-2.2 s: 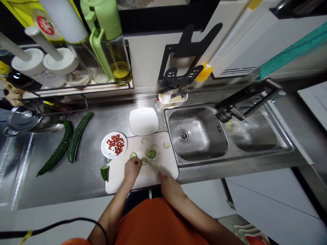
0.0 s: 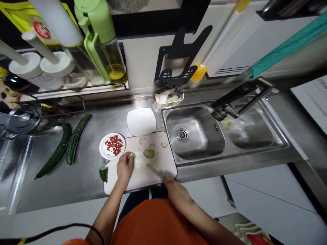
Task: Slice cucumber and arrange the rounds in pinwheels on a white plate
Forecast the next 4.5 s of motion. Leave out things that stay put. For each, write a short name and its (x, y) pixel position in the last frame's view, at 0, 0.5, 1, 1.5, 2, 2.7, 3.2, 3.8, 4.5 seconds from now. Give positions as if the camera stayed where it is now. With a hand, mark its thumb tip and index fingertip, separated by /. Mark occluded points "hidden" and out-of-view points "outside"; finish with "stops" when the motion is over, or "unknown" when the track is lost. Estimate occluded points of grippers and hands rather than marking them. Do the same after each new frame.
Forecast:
kitchen knife with black handle: (159, 174) (159, 174) (159, 174) (158, 173) (159, 175) (157, 170) (155, 169) (154, 169) (156, 171)
round cucumber slice: hidden (148, 153) (147, 154) (147, 156) (145, 159) stops
left hand: (131, 157)/(131, 154) (144, 154)/(149, 147) (144, 154)/(147, 153) (145, 157)/(149, 151) (142, 159)/(146, 158) (139, 160)/(142, 160) (139, 160)/(141, 160) (139, 159)/(141, 160) (142, 158)/(142, 158)
right hand: (173, 187)/(165, 182) (174, 187)/(164, 181) (174, 186)/(164, 181) (174, 187)/(165, 181) (176, 188)/(165, 182) (170, 184)/(161, 178) (165, 179)/(158, 175) (164, 180)/(157, 175) unknown

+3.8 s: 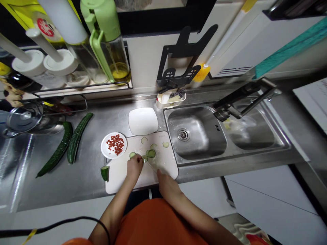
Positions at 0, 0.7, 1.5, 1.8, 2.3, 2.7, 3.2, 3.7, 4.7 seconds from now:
kitchen knife with black handle: (155, 169) (158, 170) (160, 172) (160, 173) (161, 173) (161, 173) (161, 174) (161, 172) (157, 167)
round cucumber slice: (145, 159) (145, 158) (133, 156) stops
round cucumber slice: hidden hidden hidden (151, 154) (152, 154) (152, 154) (150, 155) (145, 159) (144, 159)
left hand: (141, 159)/(143, 160) (144, 157)/(143, 158) (130, 156)/(130, 154) (134, 155)/(134, 151) (149, 157)/(149, 154) (149, 156)/(149, 154) (149, 157)/(150, 158) (142, 159)/(143, 160) (140, 158)/(142, 160)

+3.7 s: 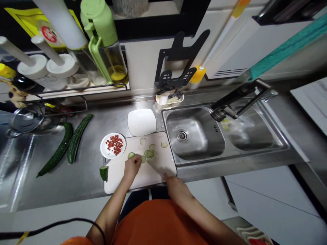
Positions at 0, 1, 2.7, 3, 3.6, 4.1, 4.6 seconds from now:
kitchen knife with black handle: (159, 172) (155, 167) (160, 173) stops
round cucumber slice: (143, 159) (143, 159) (132, 156) stops
left hand: (141, 159)/(142, 160) (138, 158)/(140, 160) (128, 156)/(130, 157) (128, 156)/(129, 153) (148, 156)/(148, 151) (147, 157)/(148, 155) (148, 156)/(149, 157)
right hand: (175, 186)/(165, 179) (165, 176)/(158, 173) (175, 186)/(165, 179) unknown

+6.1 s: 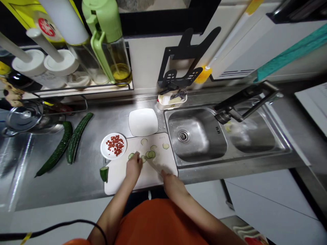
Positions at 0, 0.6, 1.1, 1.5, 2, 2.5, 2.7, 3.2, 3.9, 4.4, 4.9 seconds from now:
round cucumber slice: (143, 159) (143, 158) (143, 158) (143, 159) (140, 158) (133, 157) stops
round cucumber slice: hidden hidden hidden hidden (149, 155) (149, 155) (149, 155) (150, 154) (150, 154) (143, 158) (143, 159)
left hand: (140, 159)/(140, 154) (139, 159)/(140, 155) (139, 159)/(141, 157) (141, 159)/(142, 159) (137, 157)/(139, 159) (129, 157)/(130, 155) (129, 157)/(129, 153) (150, 156)/(150, 152) (150, 155)/(151, 154) (140, 159)/(142, 160) (140, 160)/(142, 161)
right hand: (171, 182)/(162, 176) (165, 178)/(159, 174) (164, 179)/(158, 176) (171, 187)/(163, 181) (175, 190)/(166, 182) (176, 189)/(166, 182) (176, 189)/(166, 181) (175, 189)/(166, 181) (174, 187)/(165, 181) (176, 189)/(166, 181) (168, 182)/(161, 177)

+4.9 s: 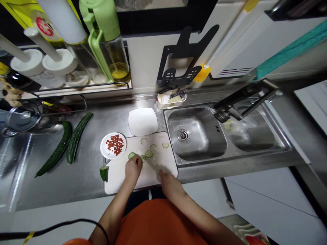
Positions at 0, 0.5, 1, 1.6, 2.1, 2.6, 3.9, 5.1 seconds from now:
round cucumber slice: (143, 158) (143, 158) (143, 158) (143, 158) (133, 156) stops
left hand: (140, 159)/(141, 160) (140, 159)/(141, 160) (140, 159)/(141, 160) (141, 158)/(142, 159) (129, 157)/(130, 159) (132, 156)/(133, 153) (146, 155)/(148, 155) (142, 158)/(143, 158)
right hand: (168, 181)/(160, 176) (165, 177)/(159, 175) (164, 177)/(158, 173) (174, 186)/(165, 179) (174, 185)/(165, 178) (175, 186)/(166, 178) (176, 186)/(167, 179) (168, 177)/(160, 171)

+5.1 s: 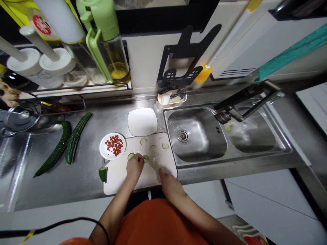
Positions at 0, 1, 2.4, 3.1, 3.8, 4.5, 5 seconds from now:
kitchen knife with black handle: (157, 168) (158, 170) (162, 172) (169, 151) (168, 150) (170, 165) (170, 165)
square white plate: (143, 122) (143, 122) (143, 122) (143, 122) (143, 122) (143, 122) (145, 129)
round cucumber slice: (145, 159) (145, 159) (132, 157) stops
left hand: (142, 159)/(143, 159) (142, 159)/(143, 159) (128, 157)/(129, 158) (127, 157)/(129, 156) (128, 147)/(129, 145) (132, 130)/(130, 130) (134, 140)/(132, 141)
right hand: (167, 179)/(160, 172) (169, 181)/(161, 175) (177, 188)/(167, 178) (170, 166)/(168, 156) (166, 157)/(164, 151) (158, 125)/(158, 123) (162, 133)/(161, 130)

